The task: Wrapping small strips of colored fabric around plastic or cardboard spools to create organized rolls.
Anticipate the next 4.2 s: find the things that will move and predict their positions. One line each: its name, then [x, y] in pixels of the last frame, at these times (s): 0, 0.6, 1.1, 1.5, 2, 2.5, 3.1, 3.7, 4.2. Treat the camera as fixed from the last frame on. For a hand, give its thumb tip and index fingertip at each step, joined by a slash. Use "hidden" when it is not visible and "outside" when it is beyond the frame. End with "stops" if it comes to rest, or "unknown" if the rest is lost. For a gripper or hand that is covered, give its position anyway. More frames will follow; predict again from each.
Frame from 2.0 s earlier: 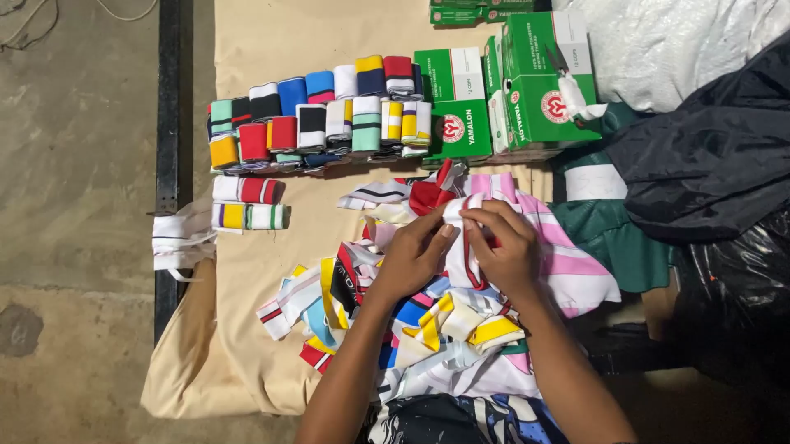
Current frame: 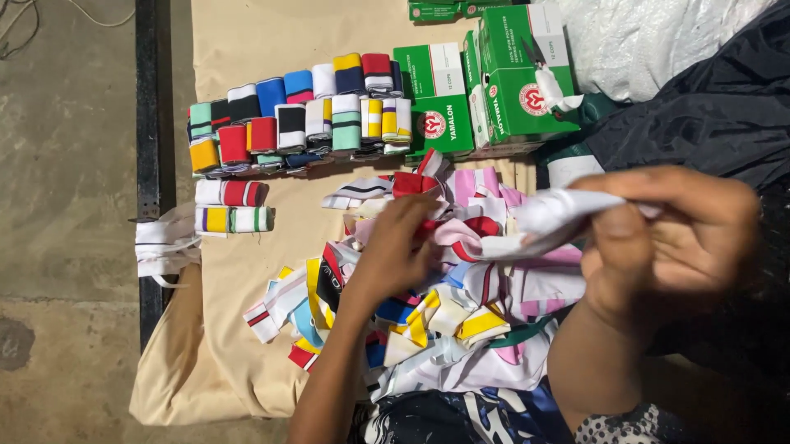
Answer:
white fabric strip with red stripe: [543, 224] [513, 240] [451, 233] [461, 231] [421, 203] [419, 211] [419, 209] [415, 214] [419, 209]
left hand: [432, 239]/[444, 202] [461, 234]/[477, 226] [417, 255]/[446, 175] [413, 264]/[435, 248] [428, 209]/[425, 204] [421, 211]/[414, 207] [420, 213]/[418, 199] [413, 212]/[410, 206] [418, 211]/[411, 204]
right hand: [622, 203]/[643, 187] [621, 218]/[585, 197] [570, 225]/[556, 191] [504, 204]/[507, 188] [433, 197]/[428, 188] [432, 207]/[429, 197] [424, 214]/[424, 197] [430, 214]/[425, 203] [428, 210]/[424, 196]

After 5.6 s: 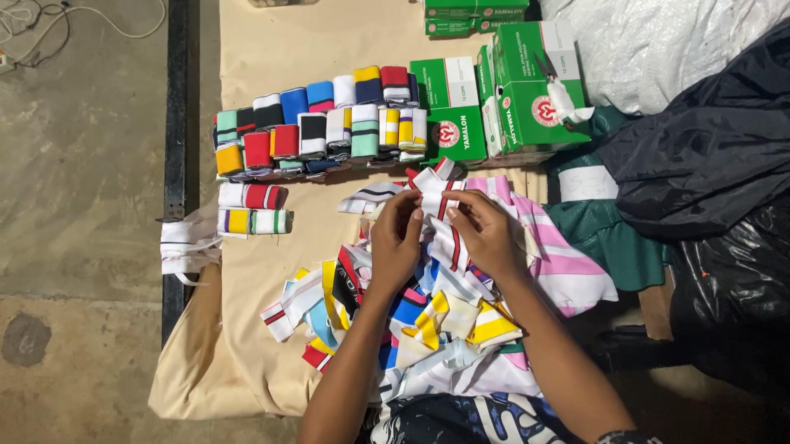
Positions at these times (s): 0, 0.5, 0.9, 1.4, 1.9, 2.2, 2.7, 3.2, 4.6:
left hand: [417, 211]/[416, 189] [422, 212]/[427, 193] [425, 213]/[424, 188] [431, 216]/[438, 208] [432, 216]/[433, 203] [433, 218]/[426, 189] [434, 217]/[440, 204] [432, 217]/[436, 197] [435, 218]/[422, 197]
right hand: [449, 207]/[441, 194] [450, 207]/[440, 196] [449, 208]/[438, 197] [446, 214]/[441, 207] [450, 212]/[442, 212] [453, 210]/[447, 204] [451, 207]/[445, 196] [441, 215]/[441, 200] [453, 209]/[449, 197]

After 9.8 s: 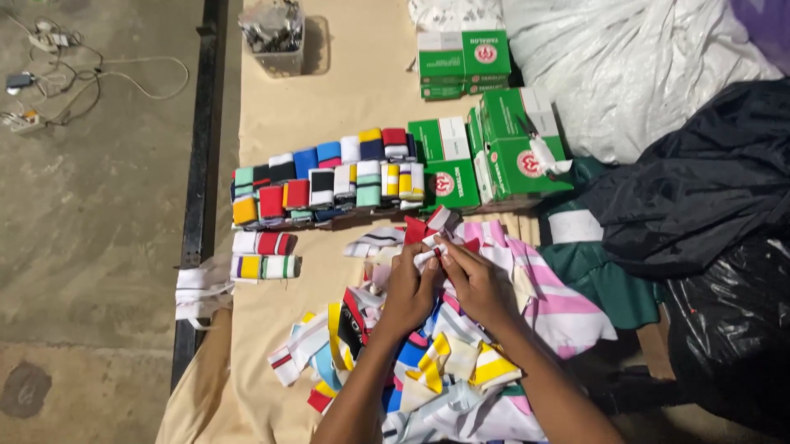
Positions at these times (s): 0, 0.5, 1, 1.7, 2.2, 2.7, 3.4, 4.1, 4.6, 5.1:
white fabric strip with red stripe: [431, 254] [440, 254] [441, 252] [439, 255] [440, 265] [434, 252] [441, 257] [439, 255] [447, 255] [448, 254]
left hand: [434, 259]/[430, 253] [440, 263]/[433, 233] [449, 273]/[450, 253] [442, 268]/[439, 250] [439, 261]/[437, 257] [436, 255]/[433, 247] [442, 257]/[441, 244] [440, 257]/[440, 241] [440, 264]/[437, 246] [446, 268]/[428, 237]
right hand: [449, 259]/[437, 241] [459, 250]/[449, 246] [459, 255]/[456, 233] [449, 266]/[442, 252] [453, 261]/[447, 249] [450, 259]/[442, 242] [445, 262]/[442, 241] [452, 256]/[446, 245] [456, 252]/[456, 239] [458, 253]/[458, 236]

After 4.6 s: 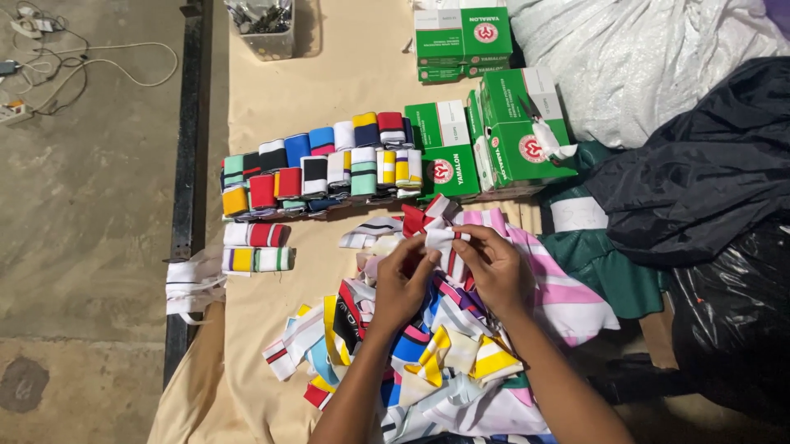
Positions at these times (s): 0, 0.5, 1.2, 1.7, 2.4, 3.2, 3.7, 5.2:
white fabric strip with red stripe: [444, 243] [446, 242] [438, 253] [447, 245] [450, 249] [461, 246] [446, 246] [446, 254]
left hand: [437, 252]/[434, 234] [444, 257]/[425, 225] [431, 255]/[429, 247] [444, 261]/[433, 231] [457, 275]/[446, 256] [369, 248]/[388, 271] [448, 267]/[427, 222] [443, 257]/[439, 245]
right hand: [455, 241]/[454, 227] [456, 242]/[456, 224] [437, 259]/[437, 246] [457, 244]/[455, 235] [462, 247]/[460, 234] [538, 209]/[530, 209] [451, 247]/[452, 237] [452, 254]/[446, 244]

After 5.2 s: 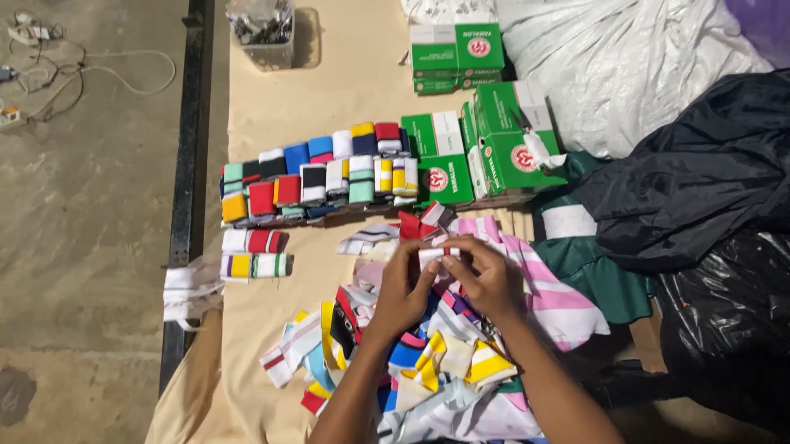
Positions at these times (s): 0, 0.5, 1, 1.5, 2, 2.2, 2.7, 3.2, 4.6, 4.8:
white fabric strip with red stripe: [438, 257] [431, 248] [435, 246] [434, 251] [429, 244] [430, 243] [430, 258] [430, 249] stops
left hand: [435, 259]/[431, 248] [431, 254]/[424, 241] [430, 259]/[425, 245] [431, 257]/[430, 251] [434, 257]/[432, 242] [430, 258]/[426, 240] [431, 259]/[430, 248] [429, 255]/[421, 231] [426, 259]/[425, 233] [427, 259]/[425, 237]
right hand: [443, 256]/[438, 246] [443, 254]/[443, 232] [445, 262]/[440, 243] [442, 258]/[439, 243] [442, 250]/[439, 243] [435, 259]/[434, 241] [439, 259]/[432, 245] [441, 255]/[442, 228] [436, 256]/[438, 239] [437, 255]/[437, 239]

